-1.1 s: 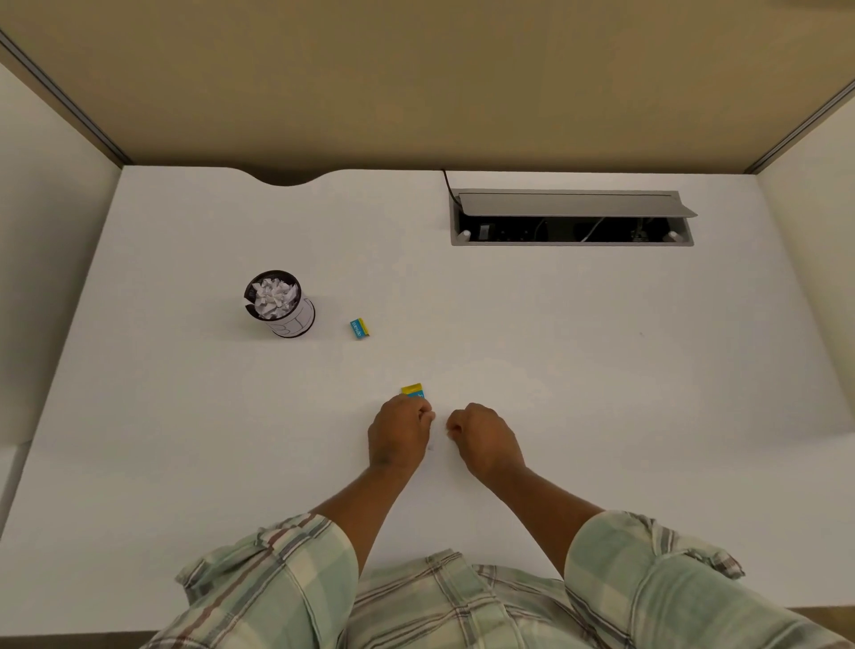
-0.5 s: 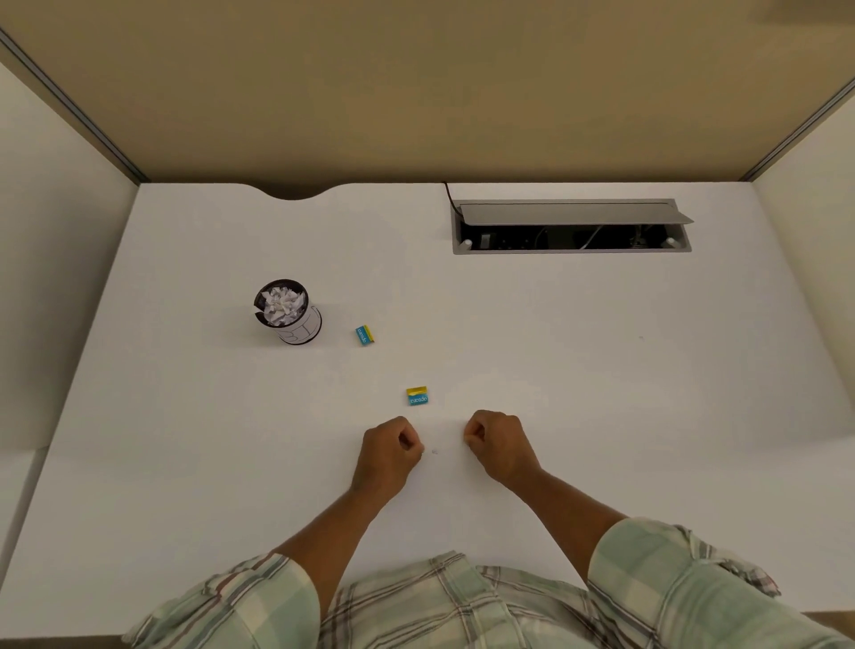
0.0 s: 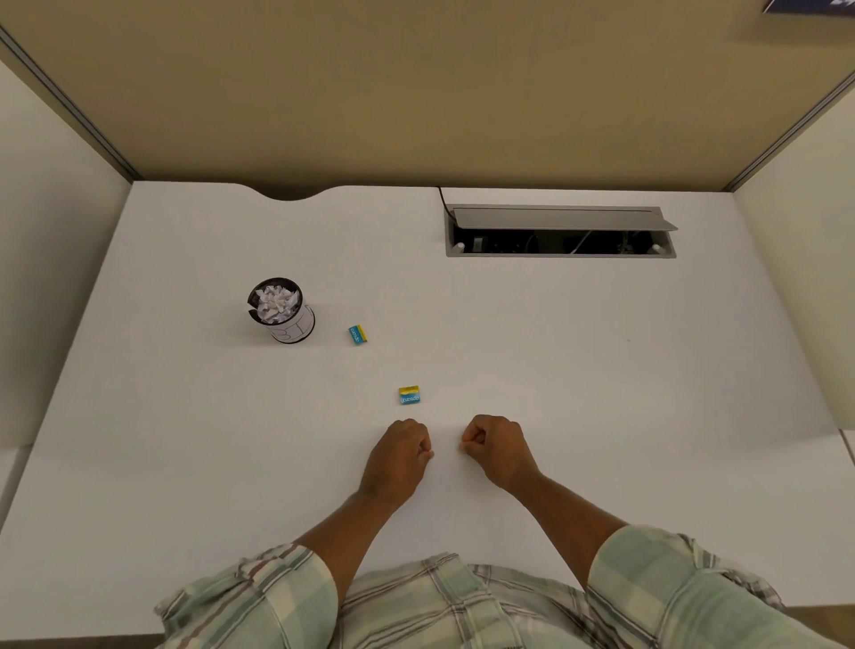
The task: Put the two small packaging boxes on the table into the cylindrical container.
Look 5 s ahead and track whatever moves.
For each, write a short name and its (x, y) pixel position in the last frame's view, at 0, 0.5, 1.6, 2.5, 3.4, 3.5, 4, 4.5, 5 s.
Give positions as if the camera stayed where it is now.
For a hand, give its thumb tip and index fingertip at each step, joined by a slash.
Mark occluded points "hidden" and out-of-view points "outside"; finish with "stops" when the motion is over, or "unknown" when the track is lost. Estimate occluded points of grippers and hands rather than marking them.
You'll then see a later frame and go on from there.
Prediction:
small yellow and blue box: (357, 335) (357, 335) (357, 335) (357, 335) (361, 340) (361, 341) (364, 344) (332, 353) (260, 295)
small yellow and blue box: (409, 395) (409, 395) (409, 395) (409, 395) (409, 395) (410, 394) (404, 404) (383, 376) (290, 287)
tiny white paper scrap: (417, 438) (407, 427) (261, 291) hidden hidden hidden hidden hidden hidden
left hand: (431, 448)/(423, 453) (402, 426)/(399, 429) (264, 300)/(257, 298) (271, 297)/(258, 299) (362, 321)/(362, 301) (359, 327)/(357, 310) (357, 351)/(354, 345) (326, 357)/(331, 354) (243, 298)/(248, 296)
right hand: (470, 449)/(468, 448) (433, 420)/(436, 419) (286, 286)/(276, 287) (327, 305)/(330, 304) (415, 387)/(412, 374) (413, 391)/(411, 377) (409, 406)/(413, 400) (386, 382)/(390, 379) (301, 288)/(297, 287)

